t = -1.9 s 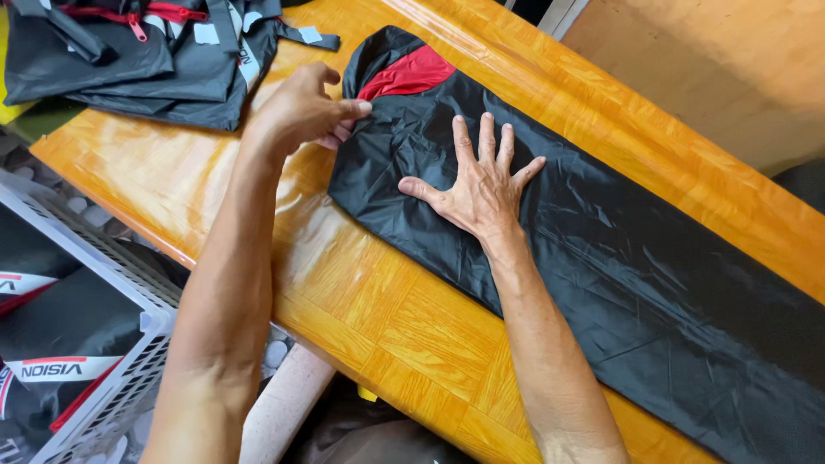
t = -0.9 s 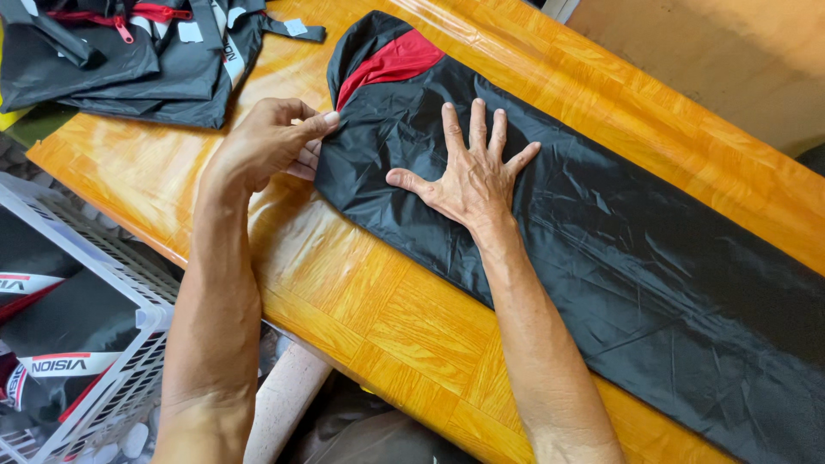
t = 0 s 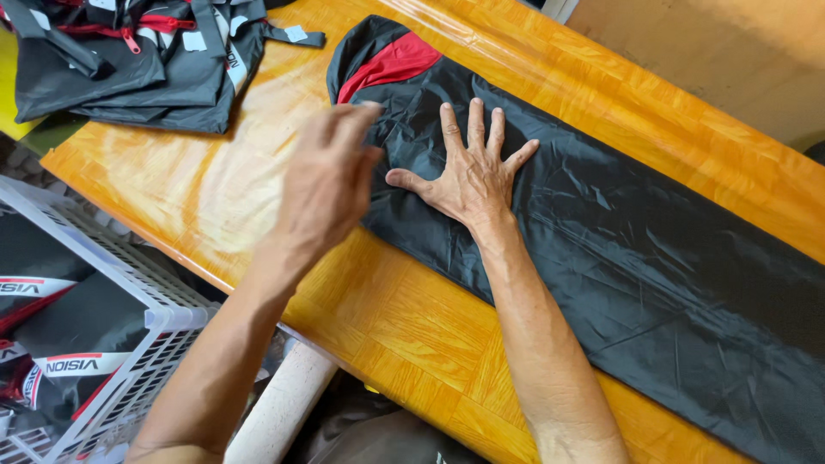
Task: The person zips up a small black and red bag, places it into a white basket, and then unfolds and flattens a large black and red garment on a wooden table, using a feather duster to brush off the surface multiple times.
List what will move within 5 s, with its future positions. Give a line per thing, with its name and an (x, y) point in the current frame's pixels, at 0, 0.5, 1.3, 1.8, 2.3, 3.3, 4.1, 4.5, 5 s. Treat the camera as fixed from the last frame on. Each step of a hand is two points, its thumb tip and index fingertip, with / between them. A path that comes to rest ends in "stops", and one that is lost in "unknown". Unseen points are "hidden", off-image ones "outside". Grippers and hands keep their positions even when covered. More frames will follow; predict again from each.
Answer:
large black and red garment: (596, 242) (595, 241) (592, 248) (583, 244) (571, 237) (581, 227) stops
left hand: (372, 167)/(372, 119) (451, 166)/(431, 112) (463, 110)/(468, 82) (475, 131)/(475, 88) (477, 134)/(472, 87) (443, 94)/(417, 50) (444, 77)/(428, 47) (424, 46)/(387, 12) (420, 131)/(375, 51)
right hand: (395, 181)/(447, 112) (421, 187)/(446, 116) (394, 187)/(466, 111) (473, 130)/(515, 103) (544, 174)/(591, 142) (432, 98)/(453, 76) (378, 132)/(446, 76) (383, 129)/(448, 76) (407, 136)/(444, 78)

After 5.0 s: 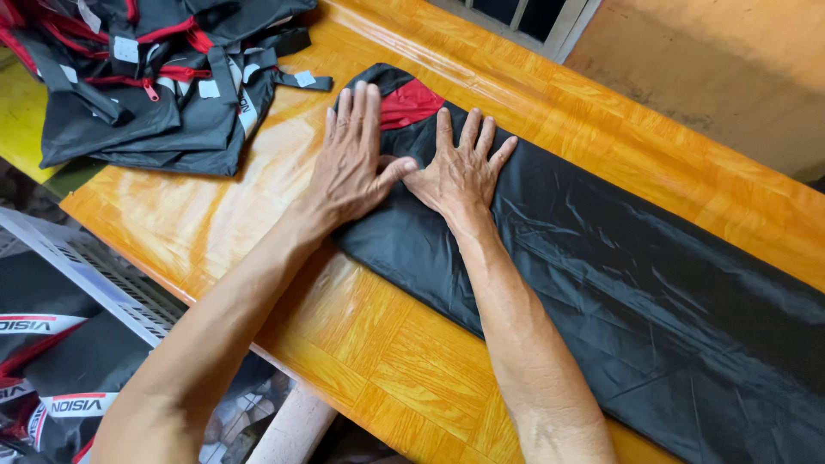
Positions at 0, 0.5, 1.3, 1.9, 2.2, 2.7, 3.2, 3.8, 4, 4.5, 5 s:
large black and red garment: (583, 268) (582, 270) (596, 285) (601, 284) (592, 285) (588, 285) (594, 286) (599, 293) (620, 304) (609, 297) (577, 282)
left hand: (421, 175)/(377, 100) (446, 230)/(418, 149) (473, 178)/(471, 139) (477, 182)/(478, 139) (486, 198)/(488, 143) (479, 199)/(486, 145) (486, 200)/(485, 144) (480, 195)/(484, 142) (456, 167)/(449, 124) (590, 269)/(591, 213) (584, 268)/(589, 198)
right hand: (408, 178)/(445, 120) (418, 150)/(451, 118) (467, 153)/(495, 135) (426, 241)/(485, 197) (394, 289)/(454, 224) (470, 187)/(518, 159) (554, 221)/(619, 198) (531, 294)/(585, 242) (531, 295)/(587, 244) (544, 288)/(593, 245) (576, 238)/(614, 208)

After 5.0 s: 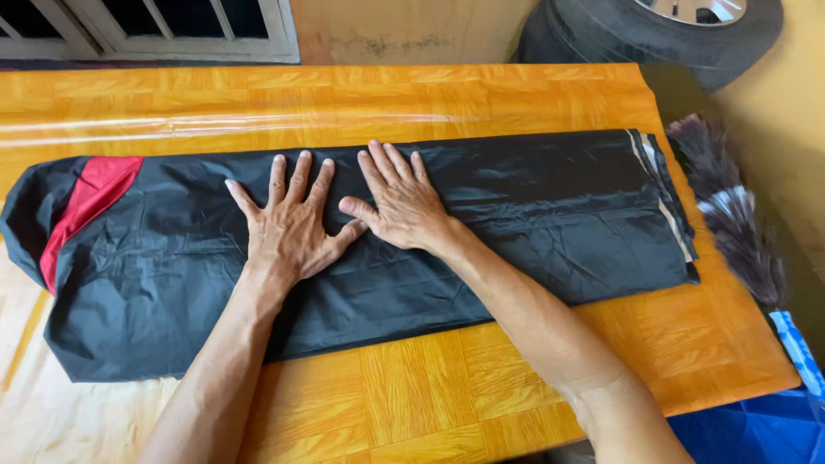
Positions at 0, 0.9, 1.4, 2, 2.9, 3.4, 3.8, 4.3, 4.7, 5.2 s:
large black and red garment: (374, 242) (370, 245) (363, 247) (375, 247) (359, 246) (359, 244) (375, 237) (364, 250) (396, 241) (397, 235)
left hand: (363, 231)/(333, 169) (379, 232)/(334, 168) (380, 232)/(335, 168) (378, 235)/(336, 169) (385, 233)/(337, 168) (388, 235)/(340, 169) (378, 238)/(333, 169) (388, 235)/(338, 170) (368, 240)/(336, 172) (351, 212)/(326, 168)
right hand: (346, 209)/(364, 162) (470, 179)/(496, 141) (577, 153)/(613, 137) (366, 282)/(389, 211) (538, 245)/(579, 179) (468, 309)/(481, 234) (550, 285)/(574, 228) (634, 255)/(667, 220) (340, 266)/(355, 200) (360, 191)/(377, 146)

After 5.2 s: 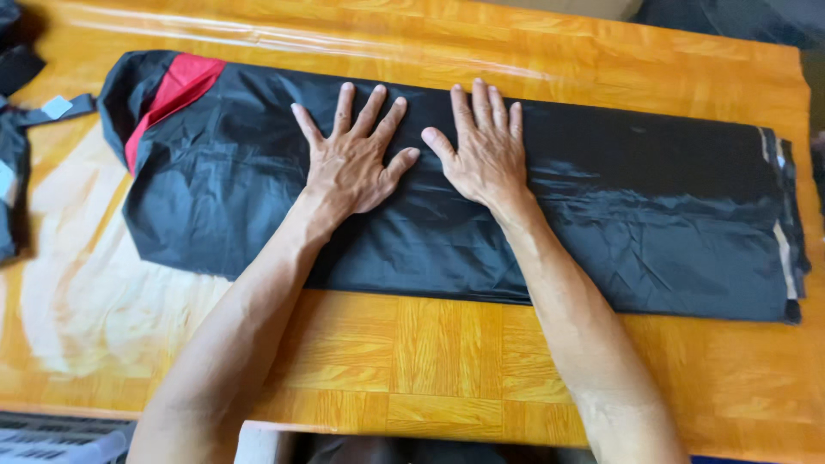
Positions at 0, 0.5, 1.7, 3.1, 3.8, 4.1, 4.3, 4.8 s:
left hand: (417, 158)/(399, 107) (339, 121)/(292, 77) (223, 86)/(201, 46) (157, 251)/(164, 256) (188, 259)/(134, 255) (229, 280)/(148, 264) (256, 283)/(217, 250) (347, 275)/(333, 235)
right hand: (429, 139)/(457, 93) (418, 151)/(452, 95) stops

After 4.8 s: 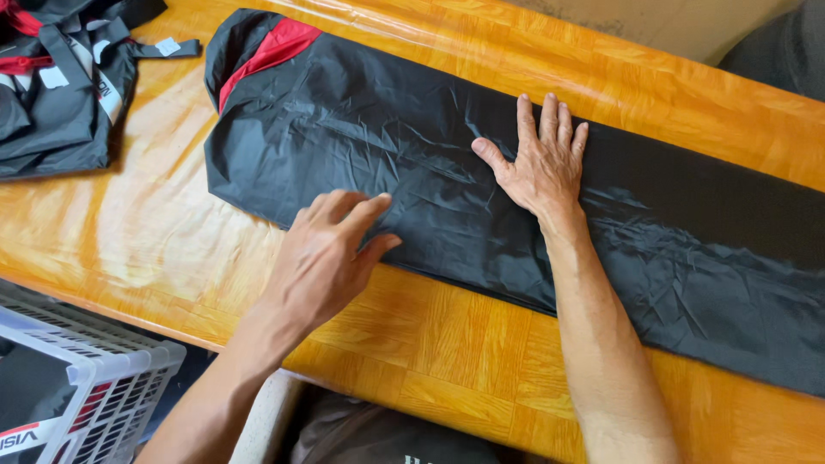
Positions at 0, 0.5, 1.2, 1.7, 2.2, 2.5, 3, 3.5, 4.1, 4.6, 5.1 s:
large black and red garment: (516, 200) (512, 197) (513, 200) (504, 198) (498, 191) (495, 190) (501, 190) (504, 198) (503, 200) (499, 199) (509, 201)
left hand: (391, 247)/(388, 206) (469, 214)/(457, 201) (483, 199)/(478, 189) (481, 201)/(476, 191) (504, 234)/(508, 223) (502, 238)/(525, 215) (502, 240)/(526, 214) (506, 253)/(508, 232) (510, 253)/(531, 221) (510, 253)/(530, 221) (506, 263)/(526, 227)
right hand: (477, 148)/(524, 105) (475, 149)/(522, 104) (485, 149)/(524, 98) (522, 150)/(538, 101) (535, 158)/(549, 105) (538, 157)/(557, 122) (560, 146)/(594, 137) (507, 216)/(526, 171) (610, 265)/(653, 233) (686, 273)/(748, 272) (687, 208)/(745, 179)

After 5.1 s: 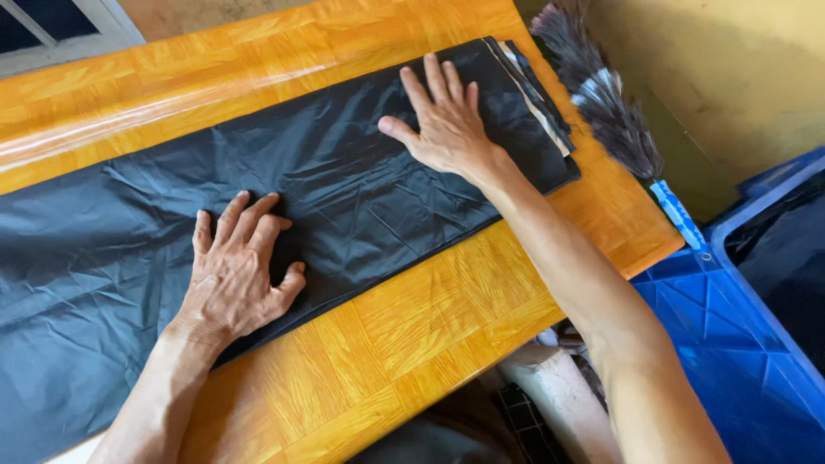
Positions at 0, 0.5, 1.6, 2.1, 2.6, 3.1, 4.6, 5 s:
left hand: (297, 279)/(288, 236) (303, 260)/(284, 226) (314, 194)/(269, 127) stops
right hand: (387, 126)/(412, 72) (414, 82)/(453, 56) (245, 170)/(262, 114) (319, 133)/(333, 89) (403, 98)/(432, 59) (341, 124)/(369, 60) (388, 95)/(412, 54) (379, 128)/(403, 59)

